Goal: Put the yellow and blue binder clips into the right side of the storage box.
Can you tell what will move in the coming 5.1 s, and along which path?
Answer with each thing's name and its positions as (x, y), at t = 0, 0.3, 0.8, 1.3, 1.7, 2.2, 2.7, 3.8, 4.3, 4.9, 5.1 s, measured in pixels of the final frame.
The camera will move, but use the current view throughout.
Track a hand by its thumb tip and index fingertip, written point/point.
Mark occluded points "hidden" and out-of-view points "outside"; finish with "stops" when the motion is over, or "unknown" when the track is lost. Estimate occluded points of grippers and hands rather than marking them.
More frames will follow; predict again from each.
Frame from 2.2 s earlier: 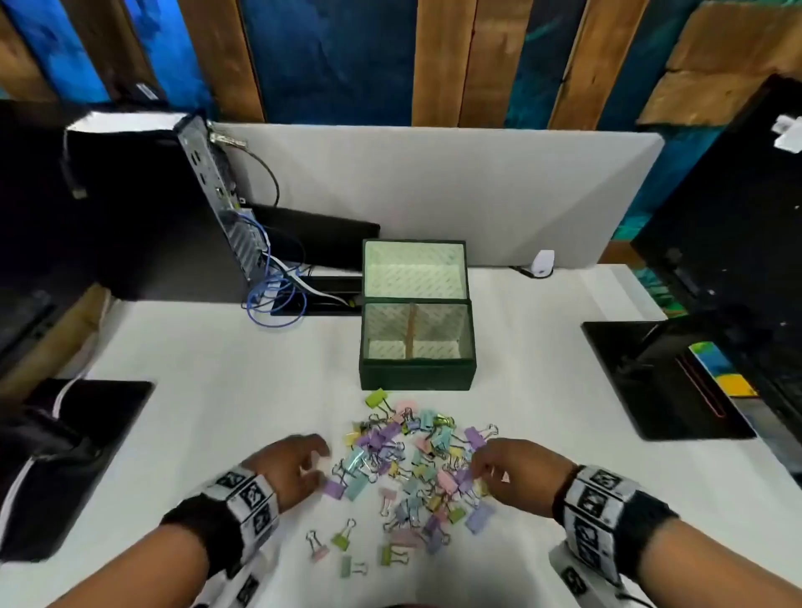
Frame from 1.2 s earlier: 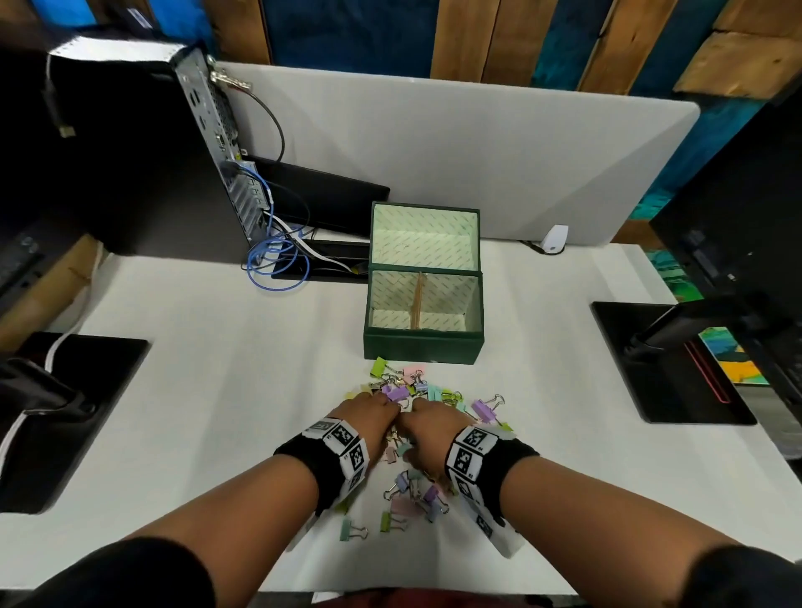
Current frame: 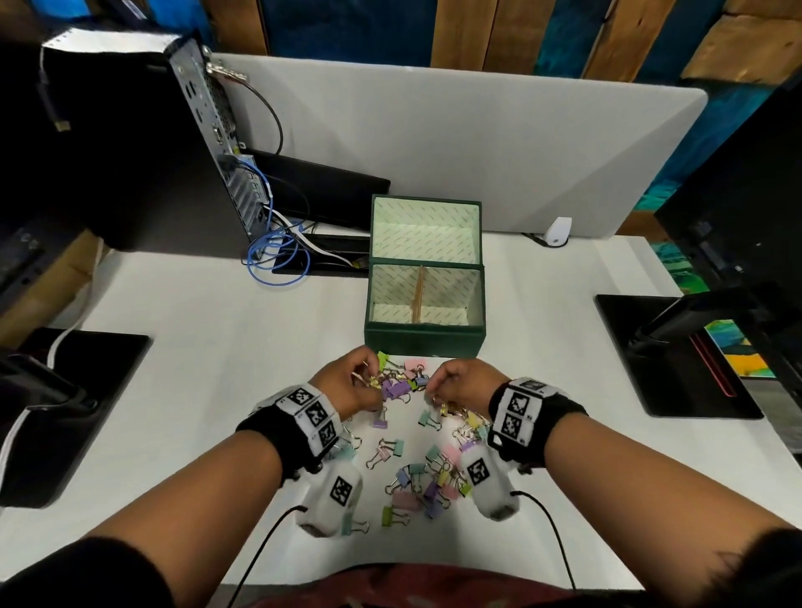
yellow and blue binder clips: hidden (359, 371) (345, 377) (346, 370) (368, 310) (381, 306) hidden (445, 316) (445, 316) hidden hidden
teal and yellow binder clips: hidden hidden hidden hidden (426, 302) (437, 297) (458, 312) (458, 312) (458, 312) hidden hidden
yellow binder clip: hidden hidden hidden hidden hidden hidden hidden hidden hidden (362, 326) (378, 304)
teal binder clip: hidden hidden hidden hidden hidden hidden hidden (429, 387) (455, 358) (437, 301) (421, 303)
left hand: (378, 399)/(373, 380) (345, 388)/(349, 364) (346, 345)/(355, 353) (333, 325)/(360, 344) (349, 264)/(375, 287) (362, 258)/(388, 280) (441, 233)/(453, 247) (381, 402)/(389, 372) (380, 380)/(378, 373) (360, 310)/(367, 310) (371, 292)/(378, 285)
right hand: (433, 394)/(427, 394) (447, 382)/(433, 393) (432, 421)/(421, 402) (416, 400)/(418, 390) (427, 299)/(417, 291) (452, 288)/(438, 287) (495, 298)/(476, 282) (426, 397)/(428, 370) (450, 371)/(448, 354) (440, 286)/(425, 295) (422, 289)/(411, 278)

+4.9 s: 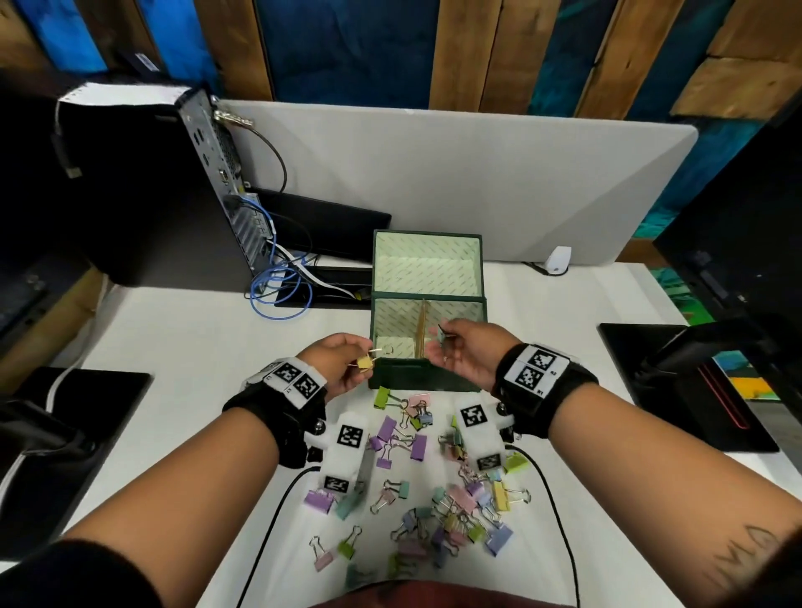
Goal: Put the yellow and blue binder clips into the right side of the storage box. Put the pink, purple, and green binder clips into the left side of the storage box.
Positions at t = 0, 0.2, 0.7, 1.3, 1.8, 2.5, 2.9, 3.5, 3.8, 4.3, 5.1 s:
yellow binder clip: (365, 362) (381, 339) (404, 347) (404, 347) (404, 347) hidden hidden hidden hidden hidden hidden
teal binder clip: (440, 335) (424, 337) (385, 343) (385, 343) (385, 343) (385, 343) (385, 343) (385, 343) (385, 343) hidden hidden
purple binder clip: (387, 430) (387, 430) (387, 430) (386, 442) (369, 321) (401, 344) (401, 344) (401, 344) (401, 344) hidden hidden
purple binder clip: (419, 448) (419, 448) (419, 448) (423, 439) (407, 402) (386, 353) (386, 353) (386, 353) (386, 353) hidden hidden
large green binder clip: (382, 397) (382, 397) (382, 397) (382, 397) (382, 397) hidden hidden (353, 396) (368, 373) (376, 325) (400, 337)
pink binder clip: (416, 399) (416, 399) (416, 399) (416, 399) (416, 399) (419, 419) (421, 431) (422, 440) (416, 392) hidden hidden
left hand: (363, 346)/(370, 347) (374, 328)/(381, 321) (375, 404)/(388, 399) (375, 442)/(385, 432) (379, 325)/(378, 315) (378, 429)/(394, 386) (364, 432)/(376, 409) (360, 408)/(371, 398) (363, 376)/(369, 368) (376, 322)/(378, 320) (387, 507)/(395, 460)
right hand: (443, 322)/(428, 331) (425, 326)/(414, 313) (442, 430)/(424, 424) (422, 460)/(417, 432) (425, 355)/(418, 316) (438, 429)/(408, 394) (436, 445)/(417, 413) (435, 449)/(412, 427) (417, 400)/(415, 389) (421, 353)/(412, 331) (419, 478)/(389, 416)

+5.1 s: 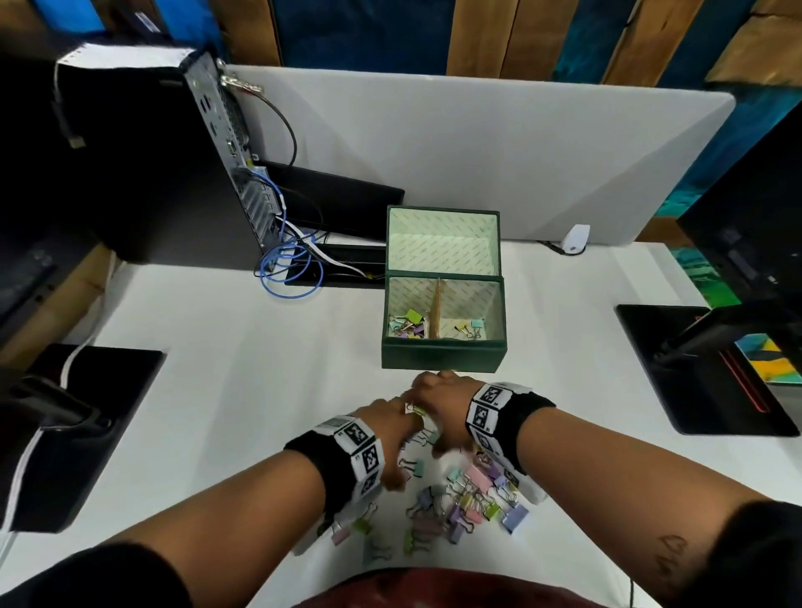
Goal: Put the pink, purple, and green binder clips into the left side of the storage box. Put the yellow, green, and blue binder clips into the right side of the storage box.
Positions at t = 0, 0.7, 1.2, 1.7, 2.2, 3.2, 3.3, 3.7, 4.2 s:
small teal binder clip: hidden hidden hidden (391, 383) (385, 382) (440, 324) (447, 317) hidden hidden
small yellow binder clip: hidden (438, 423) (436, 418) (442, 415) (441, 418) (489, 305) hidden hidden hidden
left hand: (403, 486)/(410, 439) (396, 459)/(402, 447) (397, 426)/(403, 430) (386, 392)/(383, 385) (383, 393)/(378, 388) (435, 328)/(432, 330) (441, 320)/(441, 321) (459, 307)/(470, 294) (412, 382)/(426, 378)
right hand: (434, 457)/(403, 396) (447, 437)/(429, 412) (444, 431)/(433, 413) (451, 426)/(439, 413) (450, 423)/(443, 417) (488, 306)/(485, 298) (503, 314)/(491, 302) (517, 358)/(510, 354) (505, 412)/(487, 402)

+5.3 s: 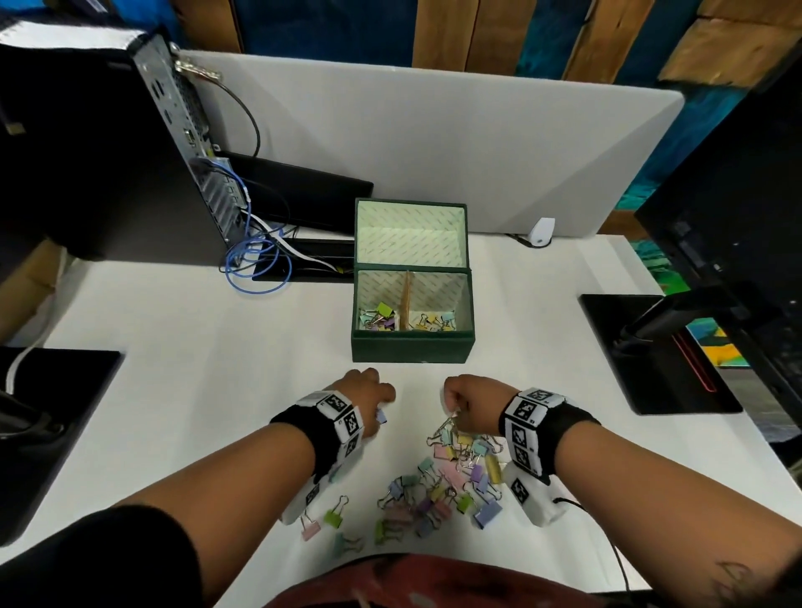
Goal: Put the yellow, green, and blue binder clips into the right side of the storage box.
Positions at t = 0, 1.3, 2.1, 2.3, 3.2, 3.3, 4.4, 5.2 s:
large green binder clip: hidden (439, 332) (367, 323) (367, 323) (367, 323) (367, 323) hidden hidden
large yellow binder clip: (339, 410) (339, 410) (339, 414) (345, 415) (401, 375) (407, 346) hidden hidden
small teal binder clip: hidden hidden (330, 437) (338, 438) (352, 424) (350, 422) hidden hidden
small purple binder clip: hidden hidden hidden hidden (387, 449) (387, 449) (387, 449) (394, 418)
left hand: (376, 421)/(391, 399) (346, 364)/(354, 359) (332, 456)/(319, 437) (332, 452)/(323, 437) (354, 436)/(367, 414) (354, 434)/(359, 419) (331, 426)/(344, 397) (323, 480)/(337, 461)
right hand: (460, 422)/(451, 413) (441, 328)/(438, 322) (371, 425)/(335, 403) (368, 434)/(336, 404) (401, 388)/(389, 371) (402, 362)/(397, 343) (420, 421)/(399, 411) (395, 454)/(379, 454)

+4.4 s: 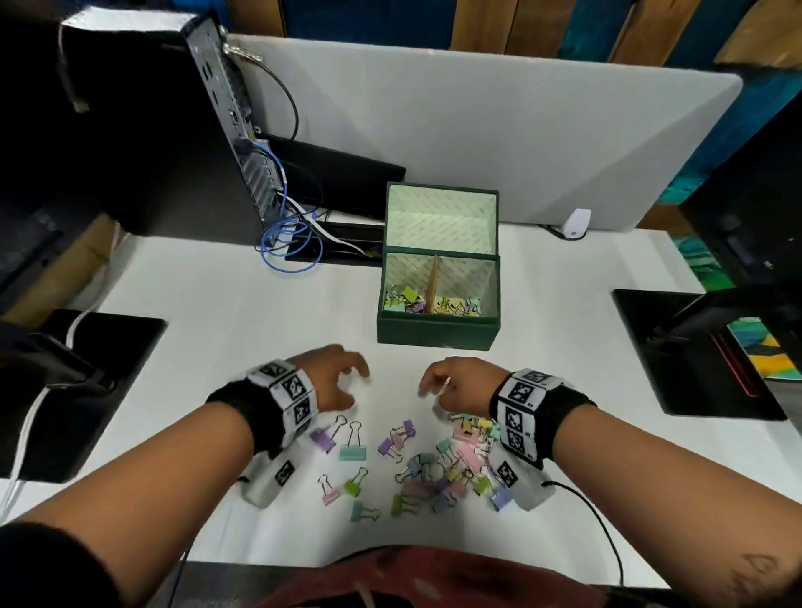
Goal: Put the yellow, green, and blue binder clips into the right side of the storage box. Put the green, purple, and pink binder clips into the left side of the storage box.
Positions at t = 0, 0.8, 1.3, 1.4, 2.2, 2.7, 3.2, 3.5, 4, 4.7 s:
large teal binder clip: (352, 453) (352, 443) (338, 389) (340, 368) hidden hidden hidden hidden hidden hidden
small purple binder clip: (407, 429) (415, 398) (420, 378) (421, 374) hidden hidden hidden hidden hidden hidden
green binder clip: (352, 488) (352, 488) (352, 488) (352, 488) (352, 488) (352, 488) (352, 487) (351, 465) hidden hidden
purple binder clip: (386, 445) (386, 445) (386, 445) (386, 445) (386, 445) (386, 445) (388, 448) (402, 428) hidden hidden
left hand: (354, 401)/(368, 375) (344, 451)/(358, 435) (344, 399)/(348, 387) (345, 381)/(346, 367) (399, 294)/(415, 267) (329, 477)/(348, 443) (338, 503)/(374, 478) (341, 473)/(356, 461) (343, 436)/(348, 424) (449, 292)/(447, 277)
right hand: (441, 402)/(420, 392) (414, 432)/(399, 431) (403, 404)/(394, 403) (416, 364)/(408, 364) (465, 332)/(446, 329) (396, 407)/(387, 369) (394, 455)/(375, 446) (419, 428)/(401, 430) (437, 412)/(432, 404) (493, 321)/(492, 304)

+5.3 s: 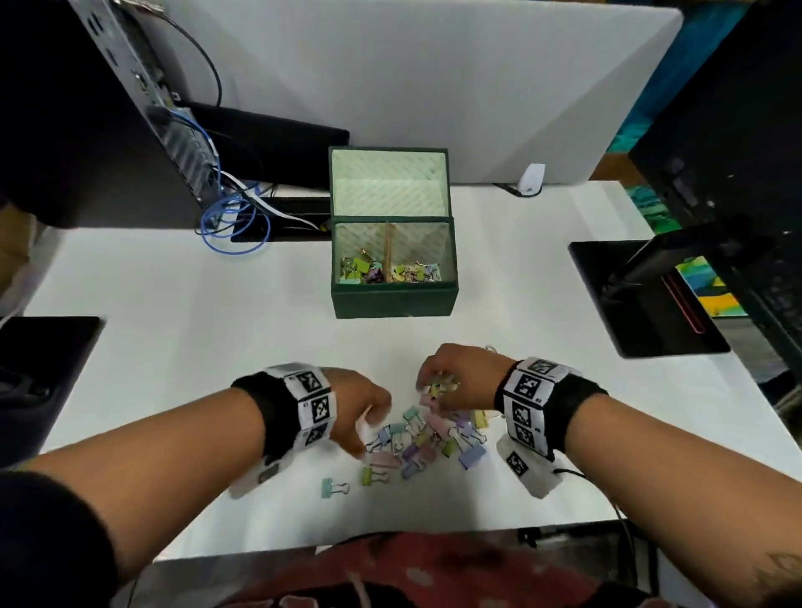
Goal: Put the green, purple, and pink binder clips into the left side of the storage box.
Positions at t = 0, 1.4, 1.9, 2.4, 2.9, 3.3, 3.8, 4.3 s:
large pink binder clip: hidden (381, 404) (381, 394) (365, 389) (355, 373) (372, 362) stops
purple and blue binder clips: hidden hidden (391, 378) (405, 349) (420, 319) (463, 259) hidden hidden
left hand: (369, 455)/(374, 418) (372, 441)/(371, 368) (366, 421)/(372, 381) (347, 394)/(352, 379) (350, 359)/(353, 350) (352, 285)/(349, 277) (404, 221)/(405, 224) (374, 297)/(376, 294)
right hand: (436, 404)/(420, 385) (400, 415)/(382, 361) (393, 391)/(380, 373) (402, 381)/(391, 372) (413, 318)/(414, 315) (463, 252)/(455, 251) (454, 265)/(439, 244) (441, 341)/(421, 335)

